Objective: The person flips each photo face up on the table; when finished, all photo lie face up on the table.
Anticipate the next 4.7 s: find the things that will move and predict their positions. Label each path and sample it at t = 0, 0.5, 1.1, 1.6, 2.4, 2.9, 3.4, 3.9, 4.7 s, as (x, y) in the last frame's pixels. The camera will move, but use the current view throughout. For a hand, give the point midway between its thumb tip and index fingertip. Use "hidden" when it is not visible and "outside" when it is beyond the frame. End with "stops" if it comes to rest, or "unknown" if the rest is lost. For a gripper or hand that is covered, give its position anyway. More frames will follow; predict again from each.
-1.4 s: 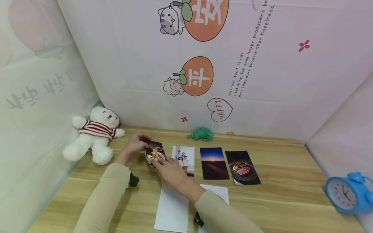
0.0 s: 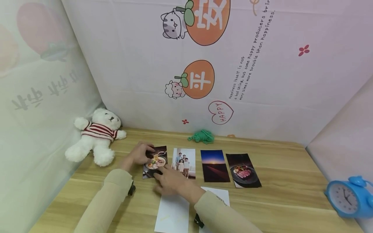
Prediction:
left hand: (157, 156) (157, 157) (161, 152) (196, 166) (214, 196) (214, 194) (213, 192) (213, 188) (221, 177)
right hand: (157, 181) (155, 183) (163, 183) (196, 205) (213, 229) (216, 226) (216, 231) outside (219, 228)

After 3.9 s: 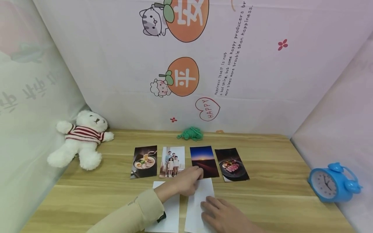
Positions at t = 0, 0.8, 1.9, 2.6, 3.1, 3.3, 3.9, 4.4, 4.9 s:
left hand: (202, 184) (209, 172) (204, 173) (199, 178) (200, 187) (200, 191) (200, 196) (198, 193) (186, 182)
right hand: (208, 229) (207, 223) (202, 209) (200, 220) (203, 225) (202, 226) (203, 228) (200, 220) (181, 220)

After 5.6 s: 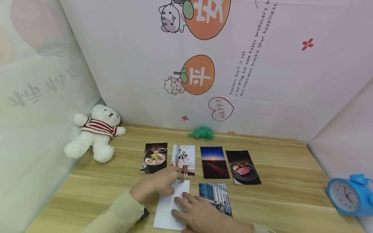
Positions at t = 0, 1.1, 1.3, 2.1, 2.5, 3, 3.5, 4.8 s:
pink sky photo: (173, 204) (172, 203) (172, 203) (175, 204) (180, 203) (183, 202) (182, 202) (179, 204)
left hand: (181, 186) (183, 186) (190, 184) (190, 179) (189, 174) (187, 172) (182, 171) (177, 191)
right hand: (178, 224) (179, 223) (180, 223) (185, 223) (183, 218) (180, 216) (183, 207) (180, 224)

